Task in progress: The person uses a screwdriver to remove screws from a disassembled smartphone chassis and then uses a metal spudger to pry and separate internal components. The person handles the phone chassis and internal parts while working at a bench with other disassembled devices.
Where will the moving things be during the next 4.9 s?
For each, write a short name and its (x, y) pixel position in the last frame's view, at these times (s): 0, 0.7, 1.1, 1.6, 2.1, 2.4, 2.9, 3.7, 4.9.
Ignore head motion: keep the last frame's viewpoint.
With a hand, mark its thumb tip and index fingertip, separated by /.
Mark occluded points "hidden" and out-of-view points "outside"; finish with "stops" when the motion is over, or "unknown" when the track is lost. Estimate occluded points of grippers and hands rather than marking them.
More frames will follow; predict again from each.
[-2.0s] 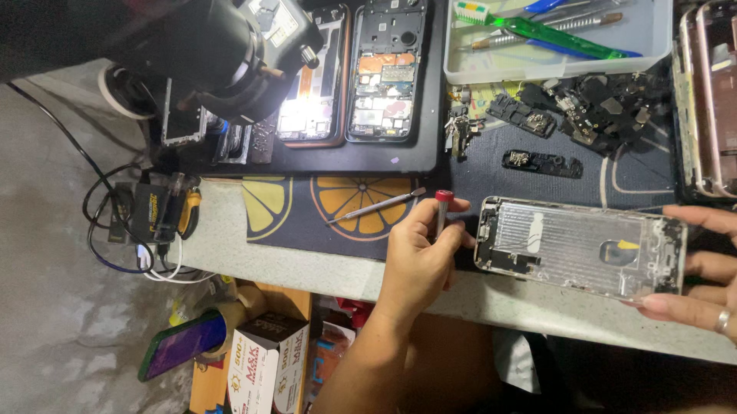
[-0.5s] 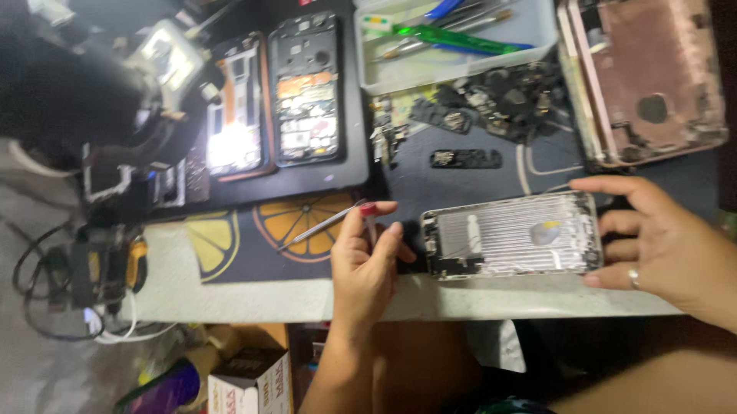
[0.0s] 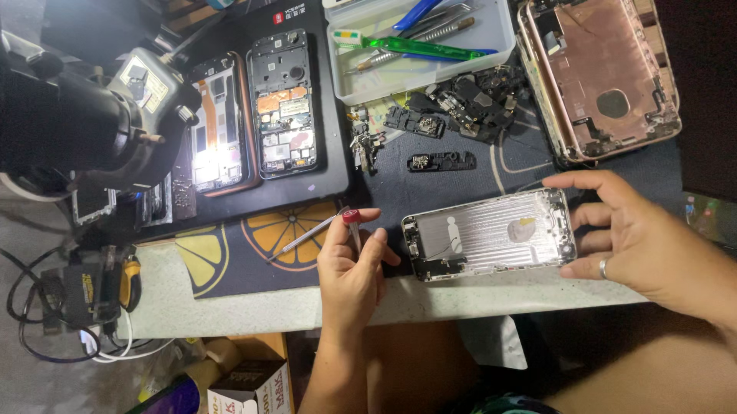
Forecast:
silver phone chassis: (488, 236) (435, 244) (438, 243) stops
red-capped screwdriver: (355, 236) (351, 317) (419, 323) (495, 312) (524, 323) (535, 326) (508, 307) (545, 297) (537, 245)
left hand: (379, 231)/(376, 213) (359, 336)/(364, 305) (438, 321)/(392, 314) (510, 313)/(494, 336) (528, 344)/(533, 349) (548, 348)/(550, 346) (522, 294)/(509, 326) (551, 312)/(560, 313) (539, 266)/(555, 259)
right hand: (567, 275)/(548, 189) (503, 277)/(495, 191) (505, 279)/(498, 192) (509, 276)/(499, 192) (515, 271)/(500, 192) (515, 270)/(500, 188) (515, 274)/(503, 191) (530, 266)/(501, 187) (533, 258)/(505, 188)

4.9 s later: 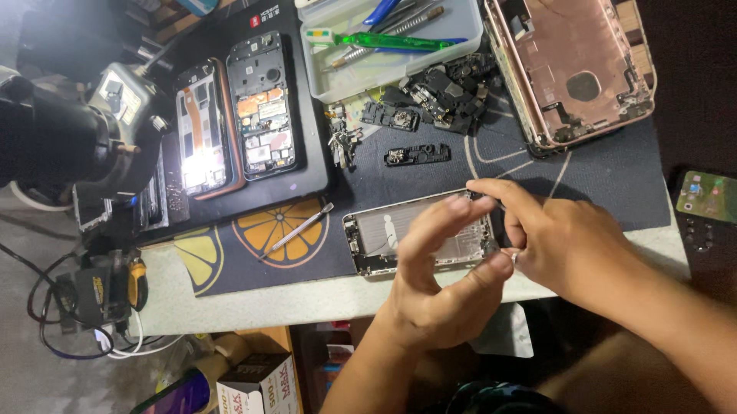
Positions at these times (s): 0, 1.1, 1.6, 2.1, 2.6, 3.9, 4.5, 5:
red-capped screwdriver: (489, 239) (442, 250) (433, 282) (450, 275) (439, 275) (476, 305) (473, 304) (443, 302)
left hand: (496, 259)/(500, 254) (461, 244)/(429, 251) (455, 277)/(413, 309) (474, 273)/(434, 313) (459, 275)/(424, 312) (488, 327)/(479, 324) (482, 323)/(473, 322) (474, 328)/(454, 354)
right hand: (507, 248)/(477, 178) (486, 265)/(474, 178) (481, 277)/(471, 186) (476, 280)/(472, 190) (481, 279)/(473, 189) (507, 261)/(475, 185) (506, 259)/(474, 183) (475, 269)/(476, 187)

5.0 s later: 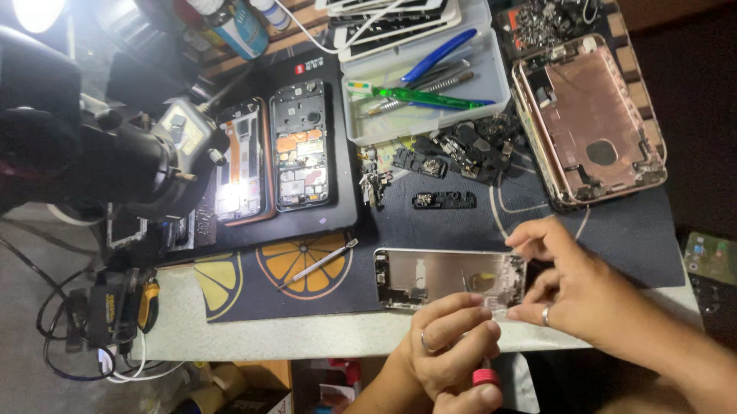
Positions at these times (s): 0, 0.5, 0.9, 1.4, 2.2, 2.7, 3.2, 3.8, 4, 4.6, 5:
silver phone chassis: (450, 279) (464, 276) (671, 44) (650, 86) (576, 175) (479, 217) (484, 219) (496, 216) (497, 218) (504, 216) (544, 178)
red-capped screwdriver: (478, 339) (462, 334) (464, 327) (475, 321) (463, 301) (466, 309) (464, 314) (469, 315) (469, 315) (477, 318) (477, 314)
large rose-gold phone chassis: (593, 120) (593, 120) (593, 120) (593, 120) (593, 120) (593, 120) (591, 110) (629, 109) (629, 113) (596, 109) (596, 109)
left hand: (505, 367)/(495, 389) (498, 395)/(489, 350) (514, 386)/(521, 378) (519, 346)/(533, 358) (518, 292)/(536, 281) (541, 303)/(496, 267) (545, 306)/(498, 269) (541, 313)/(500, 280) (542, 316)/(499, 278) (546, 315)/(510, 281) (549, 314)/(519, 274)
right hand: (499, 311)/(501, 233) (515, 258)/(500, 237) outside/(725, 91) outside (685, 192)/(662, 173) (563, 240)/(550, 227) (646, 130)/(660, 125) (707, 107)/(719, 108) (700, 106)/(715, 112) (631, 156)/(658, 132) (594, 182)/(587, 177)

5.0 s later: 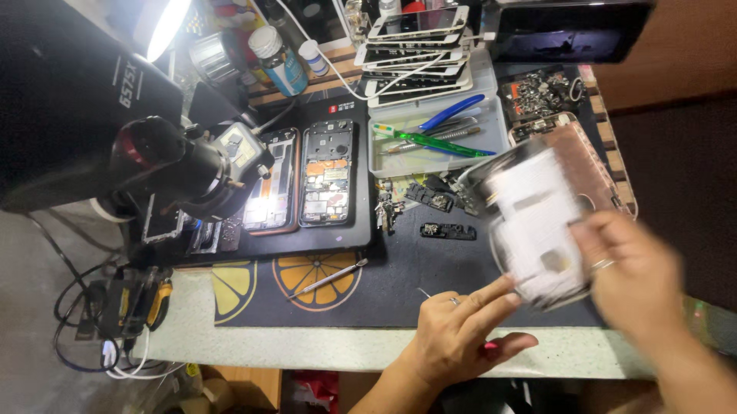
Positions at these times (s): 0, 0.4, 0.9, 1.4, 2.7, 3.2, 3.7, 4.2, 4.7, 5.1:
silver phone chassis: (533, 224) (598, 164) (563, 170) (565, 173) (565, 182) stops
red-capped screwdriver: (472, 334) (468, 326) (469, 327) (468, 329) (516, 371) (509, 355) (515, 359) (516, 351) (520, 345) (512, 342)
left hand: (534, 339)/(511, 299) (537, 338)/(517, 310) (536, 337)/(517, 313) (541, 343)/(516, 321) outside outside outside outside outside outside
right hand: (574, 231)/(568, 228) (643, 172)/(636, 164) (535, 222)/(599, 155) (539, 235)/(579, 161) (498, 387)/(507, 353) (494, 369)/(505, 341) (505, 376)/(517, 345) (502, 369)/(517, 340) (505, 363)/(522, 339) (499, 360)/(516, 335)

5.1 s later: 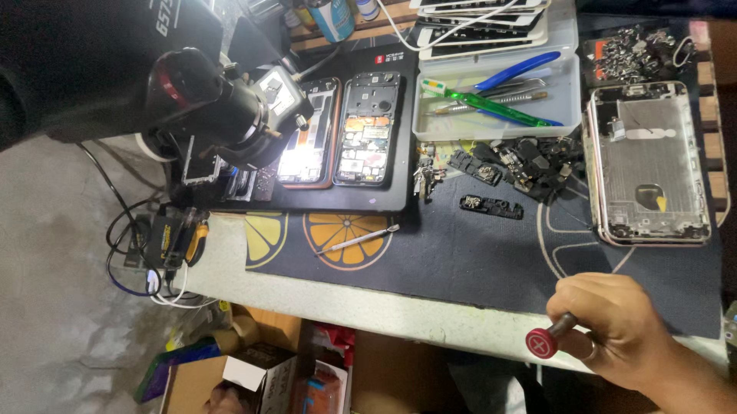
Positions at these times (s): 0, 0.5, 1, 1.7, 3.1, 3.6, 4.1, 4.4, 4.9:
red-capped screwdriver: (561, 327) (555, 321) (549, 299) (452, 306) (397, 308) (415, 308) (275, 318) (257, 285) (305, 315)
small rose-gold phone chassis: hidden hidden (364, 298) (460, 259) (455, 271) (450, 275) (296, 263) (276, 251) (275, 250)
gold phone chassis: hidden hidden (359, 317) (462, 270) (554, 196) (549, 217) (490, 291) (460, 273) (459, 269)
black and white cardboard box: (256, 382) (254, 382) (206, 384) stops
left hand: (247, 382)/(247, 361) (235, 394)/(237, 370) (314, 327)/(330, 291) (446, 324)/(434, 290) (409, 297)/(407, 287) (408, 292)/(415, 282) (262, 313)/(270, 293) (253, 272)/(253, 261) (328, 294)/(334, 308)
right hand: (544, 343)/(565, 320) (538, 339)/(558, 316) (530, 306)/(540, 291) (495, 317)/(462, 287) (572, 259)/(562, 213) (561, 282)/(565, 224) (504, 340)/(515, 261) (471, 309)/(486, 251) (481, 370)/(481, 332)

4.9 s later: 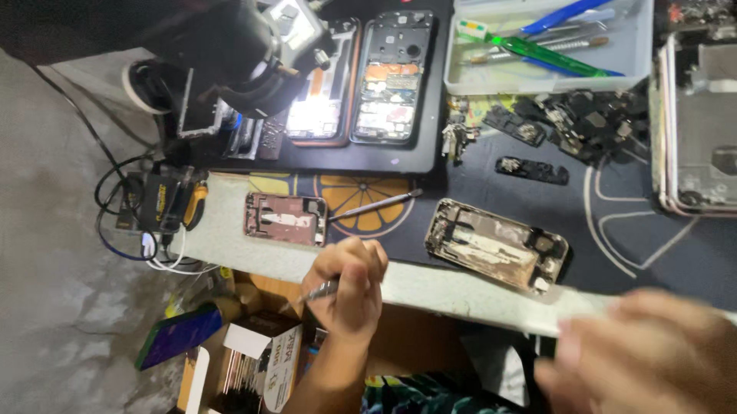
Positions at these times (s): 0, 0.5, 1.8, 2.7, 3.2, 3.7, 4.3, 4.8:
red-capped screwdriver: (325, 290) (361, 269) (380, 215) (481, 180) (489, 179) (493, 182) stops
gold phone chassis: (496, 246) (496, 246) (511, 248) (536, 245) stops
left hand: (351, 267)/(356, 282) (391, 240)/(385, 262) (364, 228)/(318, 222) (481, 188)/(465, 173) (492, 185)/(477, 170) (496, 189)/(482, 174) stops
right hand: (525, 354)/(534, 315) (514, 387)/(509, 344) (508, 290)/(516, 235) (554, 307)/(535, 240) (549, 299)/(538, 238) stops

